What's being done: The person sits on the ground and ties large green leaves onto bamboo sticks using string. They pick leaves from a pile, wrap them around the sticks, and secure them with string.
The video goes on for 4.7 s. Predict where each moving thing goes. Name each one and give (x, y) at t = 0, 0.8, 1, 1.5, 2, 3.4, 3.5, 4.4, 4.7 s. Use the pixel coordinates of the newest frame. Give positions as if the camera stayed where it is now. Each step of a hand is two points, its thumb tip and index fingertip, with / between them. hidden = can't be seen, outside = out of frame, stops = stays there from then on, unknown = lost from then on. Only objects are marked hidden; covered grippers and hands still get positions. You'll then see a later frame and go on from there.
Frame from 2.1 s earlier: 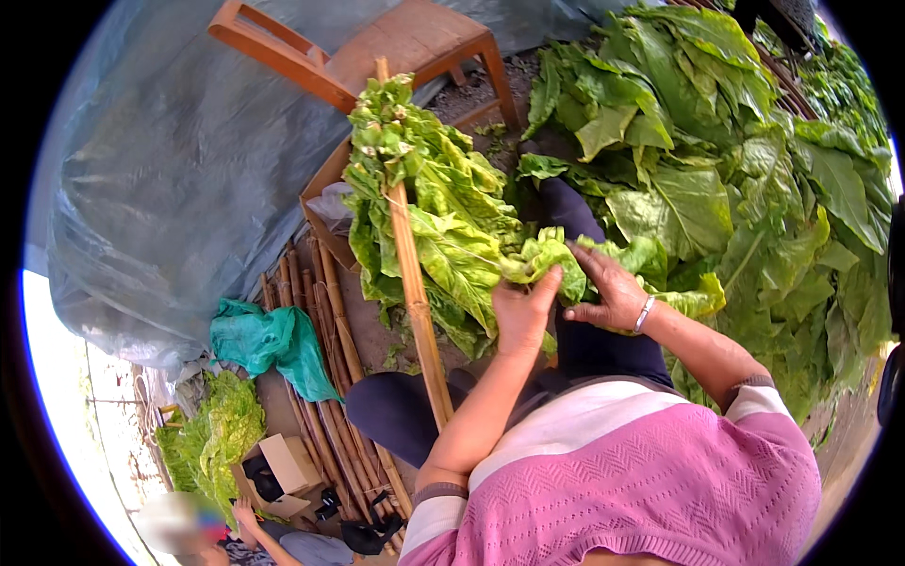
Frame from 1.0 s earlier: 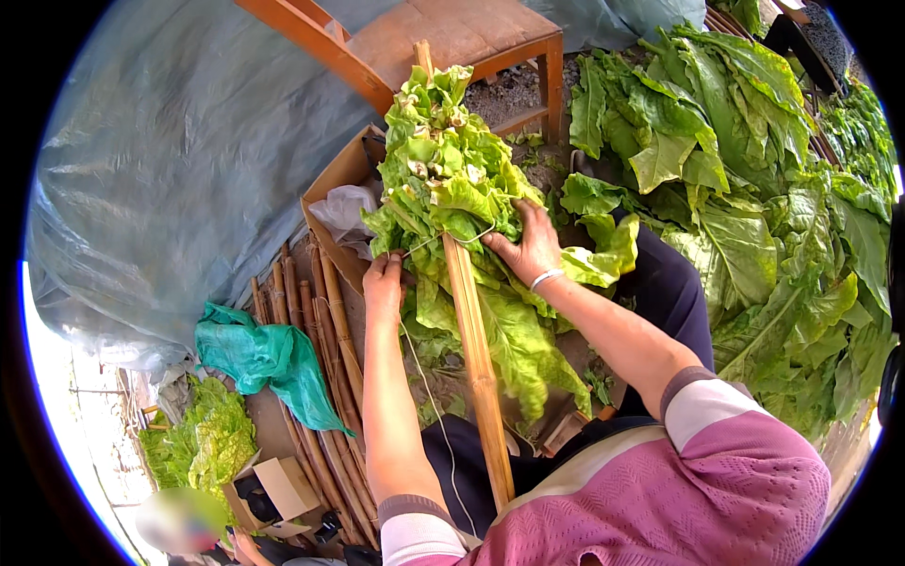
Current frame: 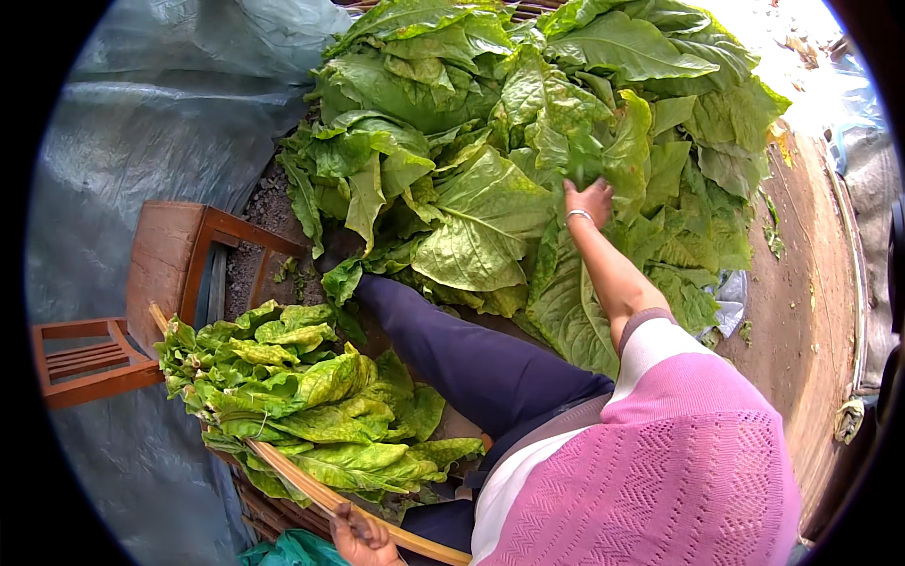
white string: (313, 431) (463, 433) (454, 423) (383, 392) (381, 409) (331, 547) (331, 545) (270, 419) (296, 440)
bunch of large green leaves: (573, 276) (516, 325) (511, 321) (506, 322) (495, 339) (406, 419) (405, 416) (301, 465) (375, 445)
large green leaf: (540, 102) (540, 102) (540, 102) (529, 188) (541, 221) hidden hidden hidden hidden
left hand: (330, 513)/(341, 501) (433, 374)/(420, 370) (435, 375)/(413, 368) (422, 359)/(416, 357) (425, 381)/(414, 376) (352, 550)/(363, 544) (353, 553)/(368, 549) (308, 400)/(305, 404) (331, 442)/(310, 428)
right hand: (568, 183)/(596, 179) (483, 164)/(500, 134) (508, 154)/(510, 123) (601, 236)/(585, 236) (533, 169)/(546, 158) (391, 426)/(384, 407) (382, 434)/(376, 414) (272, 432)/(268, 429) (316, 446)/(293, 423)

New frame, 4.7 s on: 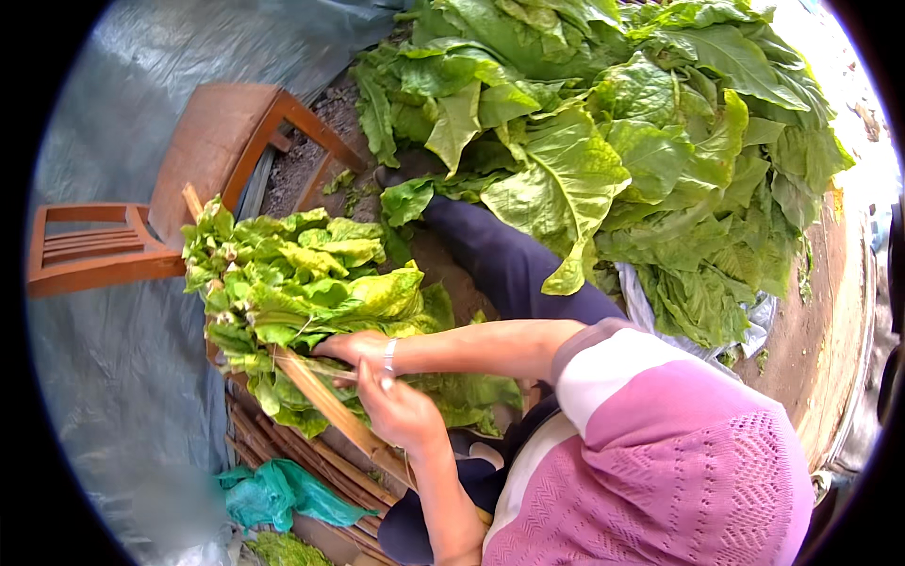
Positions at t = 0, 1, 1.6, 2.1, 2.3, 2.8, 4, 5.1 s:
white string: (339, 374) (387, 380) (407, 331) (384, 360) (380, 356) (351, 350) (307, 478) (436, 520)
bunch of green leaves: (566, 184) (571, 247) (564, 264) (484, 281) (478, 280) (449, 272) (275, 335) (362, 306)
left hand: (382, 381)/(361, 360) (414, 379)/(424, 368) (470, 313)/(443, 285) (484, 327)/(468, 315) (489, 320)/(474, 307) (433, 306)/(426, 303) (243, 378)/(258, 389) (282, 353)/(283, 337)
right hand: (345, 381)/(324, 351) (592, 261)/(591, 230) (538, 283)/(529, 285) (419, 196)/(422, 178) (425, 212)/(429, 200) (487, 242)/(458, 235) (332, 361)/(318, 358) (306, 318)/(327, 295)

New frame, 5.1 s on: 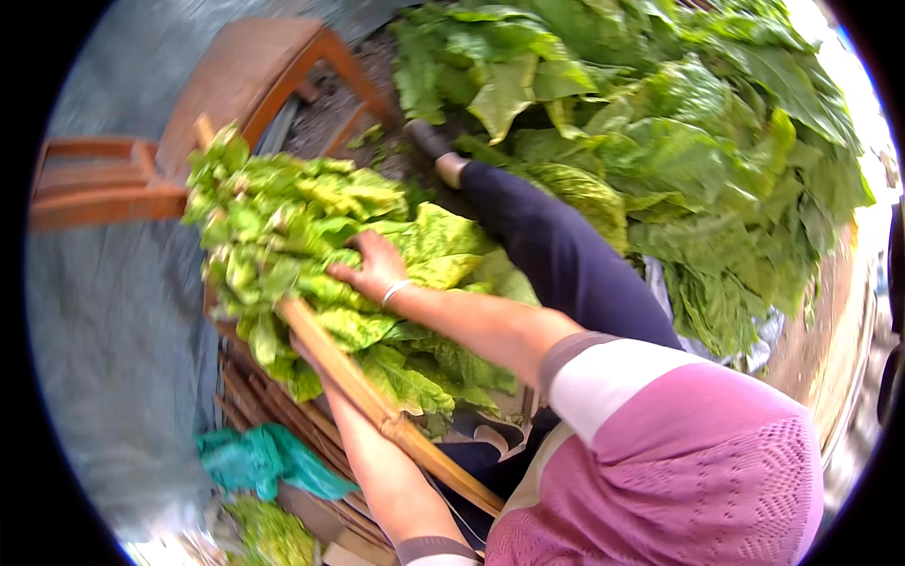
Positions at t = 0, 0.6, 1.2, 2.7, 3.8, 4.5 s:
white string: (445, 502) (322, 421) (508, 389) hidden (415, 416) (351, 464)
bunch of green leaves: (403, 262) (384, 286) (384, 286) hidden hidden hidden
bunch of yellow-green leaves: (573, 198) (573, 198) (605, 169) (558, 312) (539, 357) (412, 319)
left hand: (292, 309)/(295, 291) (285, 417)/(290, 396) (467, 289)/(478, 274) (537, 335)/(516, 322) (475, 407)/(444, 384) (258, 362)/(265, 365)
right hand: (329, 271)/(352, 248) (512, 193)/(531, 152) (644, 177)/(633, 145) (600, 305)/(562, 283) (563, 362)/(544, 326) (368, 347)/(356, 340)

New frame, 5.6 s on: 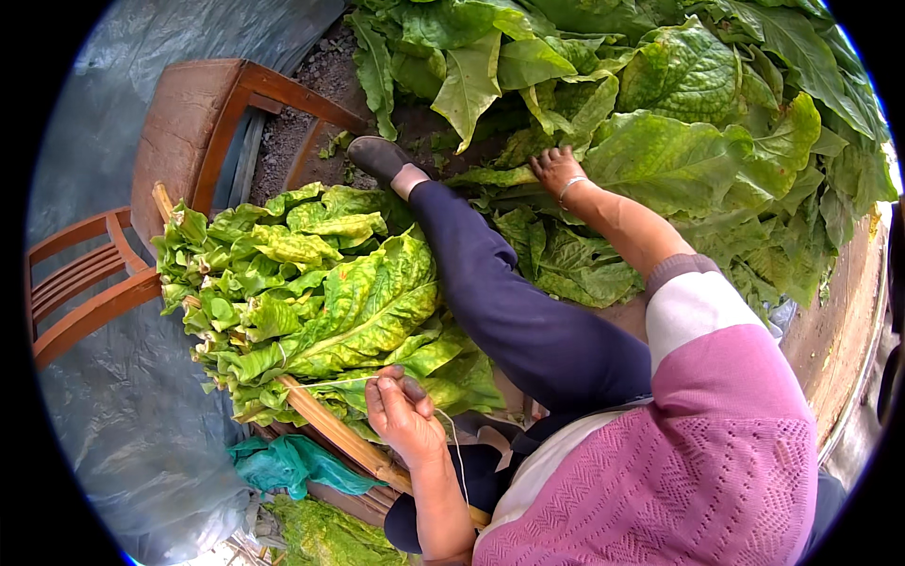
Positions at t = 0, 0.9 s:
white string: (371, 379) (403, 351)
pair of long green leaves: (651, 167) (598, 286)
left hand: (379, 377)/(395, 372) (476, 319)/(477, 300)
right hand: (550, 185)/(533, 155) (641, 340)/(620, 296)

